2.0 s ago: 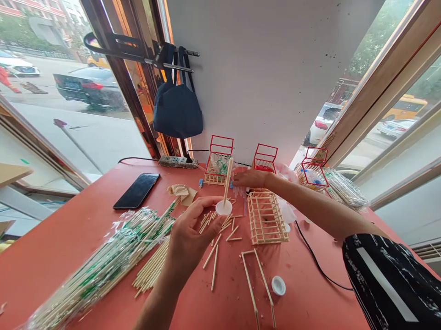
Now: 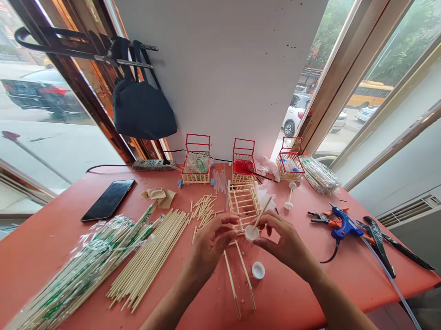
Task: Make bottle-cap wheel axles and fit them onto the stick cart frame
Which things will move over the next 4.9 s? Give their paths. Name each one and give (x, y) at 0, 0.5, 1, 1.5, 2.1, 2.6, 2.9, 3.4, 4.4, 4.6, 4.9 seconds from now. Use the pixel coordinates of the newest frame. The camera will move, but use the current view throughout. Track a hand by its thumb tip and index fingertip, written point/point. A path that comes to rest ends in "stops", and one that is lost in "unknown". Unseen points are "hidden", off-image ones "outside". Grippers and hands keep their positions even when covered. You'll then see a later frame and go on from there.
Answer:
white bottle cap with wooden axle stick: (255, 227) (260, 219) (255, 225) (257, 223) (256, 225) (255, 226) (256, 225) (264, 232) (256, 233) (250, 232) (248, 230)
left hand: (236, 229)/(237, 222) (220, 215)/(223, 238) (242, 231)/(244, 223) (239, 229)/(244, 223) (238, 233)/(246, 224) (240, 238)/(248, 225) (241, 238)/(247, 223) (236, 232)/(240, 227) (246, 237)/(249, 227) (242, 233)/(250, 226) (242, 235)/(250, 226)
right hand: (250, 237)/(253, 231) (255, 228)/(258, 225) (250, 233)/(255, 230) (253, 230)/(257, 229) (251, 232)/(256, 229) (251, 232)/(256, 230) (251, 232)/(256, 230) (260, 239)/(263, 237) (253, 243)/(255, 237) (248, 241)/(250, 234) (246, 242)/(244, 230)

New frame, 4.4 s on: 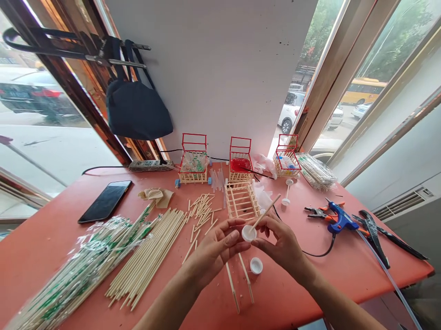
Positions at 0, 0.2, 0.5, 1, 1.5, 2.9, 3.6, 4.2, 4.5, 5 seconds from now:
white bottle cap with wooden axle stick: (252, 228) (245, 227) (243, 222) (248, 222) (251, 222) (240, 220) (245, 216) (247, 221) (248, 222) (247, 225)
left hand: (243, 232)/(246, 223) (238, 228)/(247, 222) (238, 230)/(246, 222) (242, 231)/(246, 223) (244, 234)/(248, 225) (243, 230)/(236, 227) (239, 225)/(243, 221) (241, 227)/(248, 230) (240, 226)/(248, 229) (242, 226)/(248, 235)
right hand: (250, 238)/(252, 232) (245, 236)/(247, 230) (243, 237)/(240, 226) (251, 227)/(252, 226) (252, 223)/(254, 231) (255, 212)/(255, 219) (262, 212)/(260, 216) (254, 228)/(247, 229) (254, 228)/(246, 230) (252, 232)/(246, 233)

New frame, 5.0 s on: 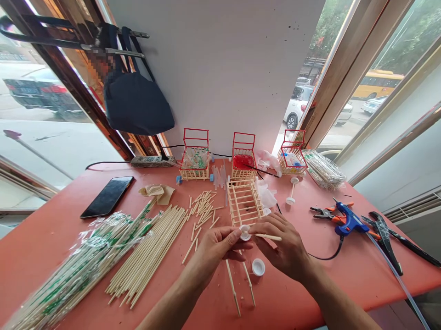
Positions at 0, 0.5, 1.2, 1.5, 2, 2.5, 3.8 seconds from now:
white bottle cap with wooden axle stick: (250, 234) (279, 221) (278, 226) stops
white bottle cap: (258, 267) (258, 267) (259, 268) (260, 268) (255, 245) (249, 236) (258, 268)
left hand: (244, 227)/(250, 236) (258, 268)/(260, 256) (256, 275)/(256, 271) (255, 271)/(257, 272) (250, 251)/(257, 239) (247, 239)/(250, 229) (211, 224)/(214, 230)
right hand: (255, 234)/(249, 235) (283, 216)/(282, 221) (281, 222)/(281, 226) (280, 223)/(281, 226) (287, 225)/(288, 232) (251, 246)/(244, 228) (270, 262)/(249, 264)

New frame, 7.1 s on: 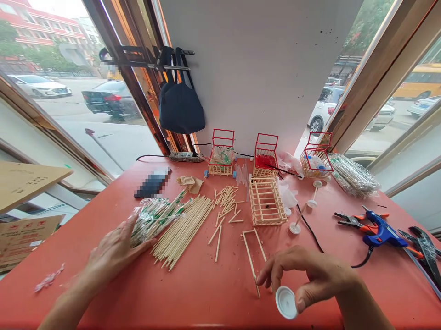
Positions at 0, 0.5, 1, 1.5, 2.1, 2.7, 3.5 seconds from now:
white bottle cap: (287, 303) (279, 295) (276, 296) (276, 298) (273, 300) (266, 236) (258, 237)
plastic bag of wrapped chopsticks: (146, 225) (154, 211) (169, 186) (170, 184) (167, 186) (165, 196) (165, 196)
crumpled brown paper: (192, 183) (193, 177) (197, 163) stops
left hand: (152, 231)/(136, 213) (163, 213)/(154, 201) (180, 192)/(168, 178) (182, 186)/(177, 180) (182, 186)/(171, 181) (238, 227)/(241, 233) (256, 242)/(259, 225)
right hand: (308, 329)/(273, 299) (298, 320)/(270, 294) (294, 326)/(268, 295) (291, 324)/(266, 298) (286, 323)/(265, 298) (269, 245)/(263, 233) (258, 246)/(255, 229)

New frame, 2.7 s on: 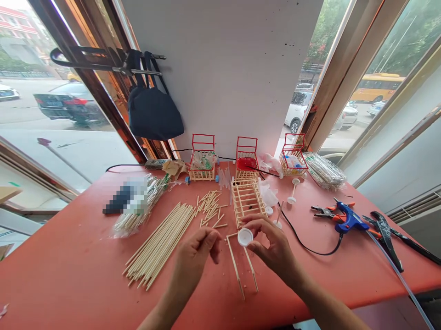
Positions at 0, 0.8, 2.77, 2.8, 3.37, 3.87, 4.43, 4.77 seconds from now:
white bottle cap: (245, 237) (238, 239) (238, 248) (238, 248) (233, 232) (241, 212) (231, 219) (232, 224)
blue hot glue gun: (351, 219) (351, 219) (355, 215) (355, 215) (369, 190) (312, 204) (278, 225) (273, 230)
left hand: (218, 231)/(222, 237) (236, 243)/(240, 226) (240, 256)/(241, 238) (240, 257)/(241, 238) (237, 239)/(234, 225) (246, 219)/(239, 206) (236, 226)/(232, 213) (236, 227)/(234, 218)

